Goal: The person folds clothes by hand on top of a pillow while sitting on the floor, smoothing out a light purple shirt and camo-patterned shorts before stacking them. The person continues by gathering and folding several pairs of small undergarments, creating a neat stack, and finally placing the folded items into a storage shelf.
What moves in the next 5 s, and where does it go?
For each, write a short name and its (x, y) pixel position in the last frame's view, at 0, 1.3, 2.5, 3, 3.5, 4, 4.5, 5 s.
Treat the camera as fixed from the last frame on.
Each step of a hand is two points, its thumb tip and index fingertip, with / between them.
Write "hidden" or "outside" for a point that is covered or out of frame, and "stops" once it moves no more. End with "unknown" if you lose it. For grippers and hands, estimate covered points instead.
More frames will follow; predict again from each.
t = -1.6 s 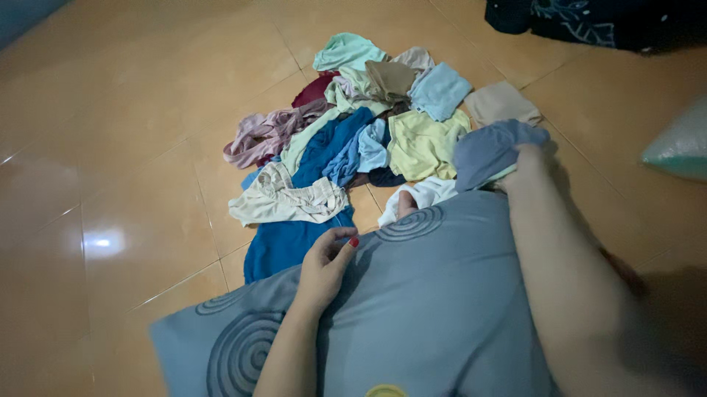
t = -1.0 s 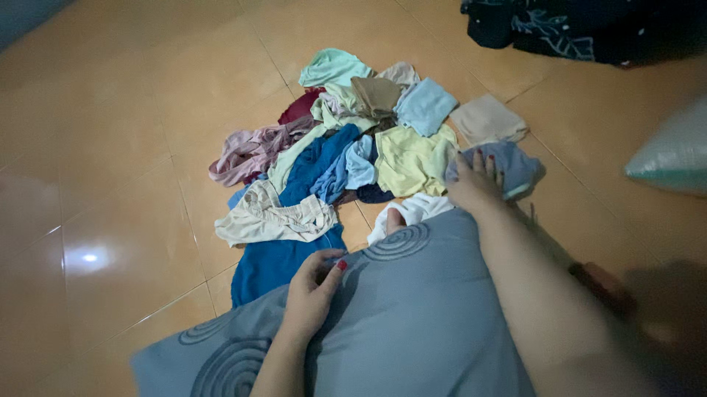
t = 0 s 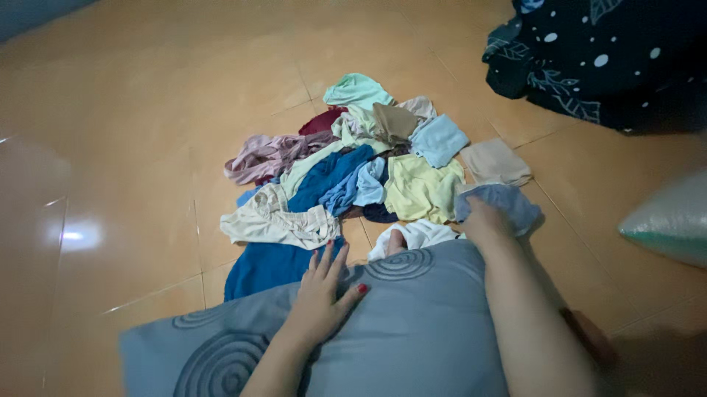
slate blue folded underwear: (507, 206) (476, 206) (482, 198) (479, 198) (520, 202) (529, 203) (531, 175) (577, 176)
mint green folded underwear: hidden (503, 227) (494, 219) stops
left hand: (363, 291)/(345, 246) (372, 299)/(366, 286) (375, 295)/(371, 273) (376, 295)/(371, 274) (374, 295)/(367, 272) (375, 294)/(370, 270) (377, 295)/(370, 269) (379, 298)/(371, 270)
right hand: (463, 222)/(470, 199) (501, 200)/(524, 197) (523, 203)/(522, 202) (511, 206)/(522, 190) (465, 221)/(468, 191) (466, 218)/(483, 197) (542, 179)/(540, 180) (602, 178)/(595, 167)

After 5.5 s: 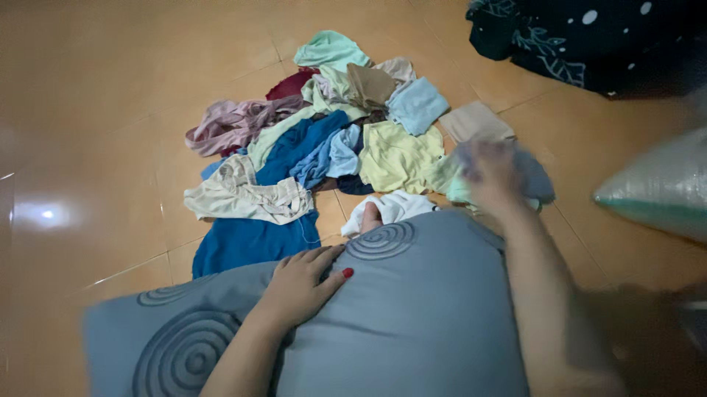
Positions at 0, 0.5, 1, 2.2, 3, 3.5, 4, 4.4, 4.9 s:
slate blue folded underwear: (514, 174) (510, 165) (514, 128) (369, 287) outside hidden hidden hidden (378, 370)
mint green folded underwear: (461, 190) (476, 166) (500, 147) outside outside (326, 390) (333, 377) (324, 355) (329, 353)
left hand: (347, 276)/(340, 246) (347, 272)/(341, 244) (346, 272)/(340, 243) (324, 382)/(345, 318) (281, 359)/(324, 307) outside/(280, 379) outside outside outside/(276, 392)
right hand: (466, 178)/(474, 147) (476, 175)/(488, 165) (516, 150)/(512, 144) (385, 356)/(377, 326) (404, 296)/(398, 281) (430, 286)/(433, 283) (441, 265)/(454, 274) (436, 264)/(440, 272) (425, 278)/(436, 255)

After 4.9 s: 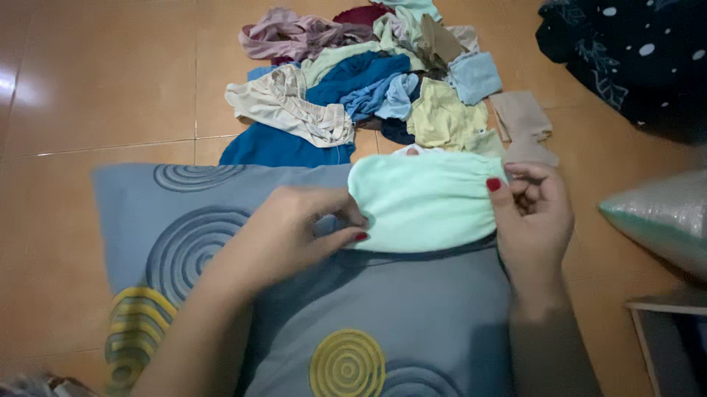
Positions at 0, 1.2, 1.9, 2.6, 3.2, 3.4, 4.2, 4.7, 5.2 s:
slate blue folded underwear: (414, 256) (372, 239) (192, 220) outside (96, 381) (96, 381) hidden hidden hidden
mint green folded underwear: (423, 202) (408, 189) (193, 150) (42, 388) (55, 349) (55, 349) hidden hidden hidden
beige folded underwear: (530, 154) (530, 154) (530, 154) (530, 154) (530, 154) (530, 154) (533, 146) (507, 150) (515, 118)
lilac folded underwear: hidden hidden hidden hidden hidden hidden hidden (504, 166) (507, 139)
left hand: (358, 240)/(357, 226) (359, 200)/(359, 141) (62, 195)/(14, 147) outside (34, 390)/(14, 383) outside (556, 154)/(552, 98) (513, 168)/(497, 148) (517, 137)/(507, 116)
right hand: (489, 187)/(504, 171) (484, 215)/(493, 154) (275, 147)/(272, 75) outside (114, 275)/(77, 252) (231, 230)/(203, 199) (566, 156)/(577, 155) (514, 155)/(542, 156) (535, 134)/(550, 124)

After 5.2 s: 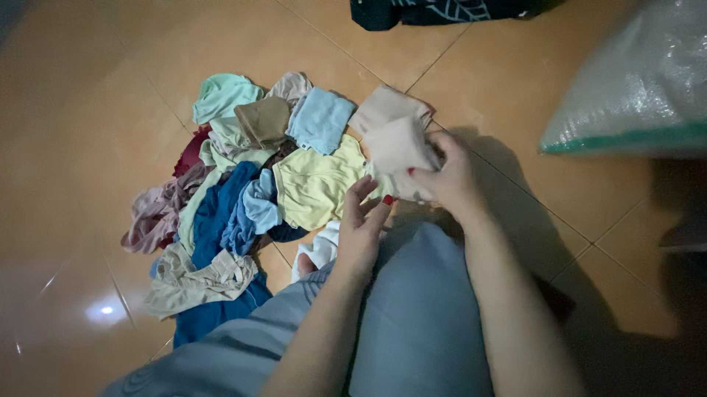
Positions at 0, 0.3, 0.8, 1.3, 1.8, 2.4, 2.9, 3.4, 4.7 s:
beige folded underwear: (398, 146) (340, 187) (340, 171) (360, 168) (376, 176) (361, 180) hidden hidden hidden
lilac folded underwear: (388, 199) (366, 194) (372, 190) (382, 205) (392, 199) (387, 192) (345, 188) (343, 190) (345, 185)
pale green folded underwear: (381, 184) (389, 209) (407, 172) (457, 162) (457, 162) (457, 162) (457, 162) (441, 168) (415, 190)
left hand: (385, 204)/(371, 179) (355, 192)/(367, 180) (342, 193)/(365, 180) (345, 193)/(373, 179) (363, 200)/(383, 187) (381, 210)/(379, 185) (328, 201)/(336, 188) stops
right hand: (409, 173)/(418, 148) (394, 205)/(378, 183) (416, 160)/(412, 155) (389, 184)/(376, 165) (392, 178)/(388, 160) (388, 177)/(398, 126) (444, 198)/(466, 154) (492, 170)/(478, 163) (457, 196)/(433, 164)

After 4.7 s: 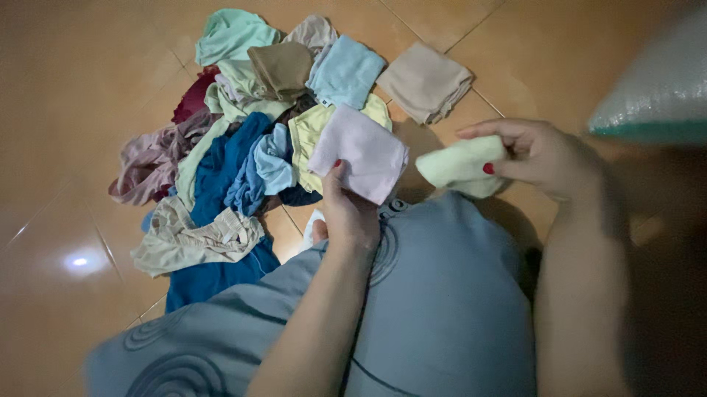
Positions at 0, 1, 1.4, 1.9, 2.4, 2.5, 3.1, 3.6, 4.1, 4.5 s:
beige folded underwear: hidden (367, 137) (366, 133) hidden hidden hidden (304, 148) (311, 139) (315, 136) (275, 159)
lilac folded underwear: (359, 152) (385, 137) (378, 138) hidden hidden hidden (314, 144) (324, 133) (329, 130) (282, 156)
pale green folded underwear: (462, 164) (394, 178) (389, 167) (343, 153) (344, 147) (341, 147) (334, 141) (310, 128) (310, 120) (260, 144)
beige folded underwear: (425, 83) (425, 83) (425, 83) (425, 83) (455, 102) (456, 103) (465, 112) (348, 122) (352, 122) (323, 151)
left hand: (340, 167)/(346, 150) (374, 174)/(383, 136) (397, 187)/(382, 144) (320, 166)/(327, 150) (323, 165)/(324, 150) (324, 165)/(322, 151) (336, 163)/(323, 150) (348, 161)/(333, 150) (359, 168)/(343, 152) (312, 161)/(298, 154)
right hand: (487, 171)/(463, 133) (427, 150)/(436, 105) (399, 148)/(430, 79) (441, 118)/(449, 98) (443, 144)/(459, 121) (440, 145)/(454, 110) (467, 112)/(472, 100) (369, 150)/(364, 128) (364, 166)/(358, 140) (366, 125)/(345, 113)

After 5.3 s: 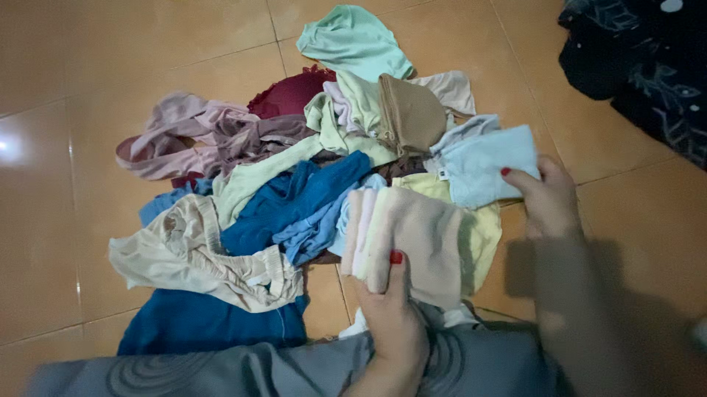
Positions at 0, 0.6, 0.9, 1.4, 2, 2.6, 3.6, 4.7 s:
beige folded underwear: (351, 232) (340, 243) (340, 243) (359, 233) (346, 224) (341, 221) (340, 221) (345, 241)
lilac folded underwear: (365, 232) (357, 240) (356, 242) (377, 233) (359, 222) (354, 219) (354, 220) (361, 235)
pale green folded underwear: (379, 237) (374, 241) (371, 241) (392, 234) (370, 224) (365, 222) (366, 221) (375, 232)
beige folded underwear: (422, 245) (304, 305) (228, 325) (281, 300) (342, 229) (329, 225) (337, 227) (304, 245)
light blue folded underwear: (490, 165) (425, 242) (411, 249) (419, 247) (420, 246) (411, 242) (410, 235) (396, 235)
pale gray-blue folded underwear: (462, 132) (462, 132) (462, 132) (462, 132) (462, 132) (509, 173) (590, 226) (409, 235)
left hand: (397, 257)/(377, 236) (396, 262)/(345, 228) (393, 260)/(349, 216) (457, 301)/(364, 230) (397, 262)/(379, 238) (389, 258)/(371, 232) (398, 252)/(362, 235) (405, 272)/(350, 247)
right hand: (505, 175)/(509, 157) (428, 258)/(435, 251) (420, 274)/(432, 265) (480, 247)/(451, 247) (514, 153)/(521, 134) (529, 156)/(530, 150) (609, 192)/(619, 203) (404, 307)/(417, 229)

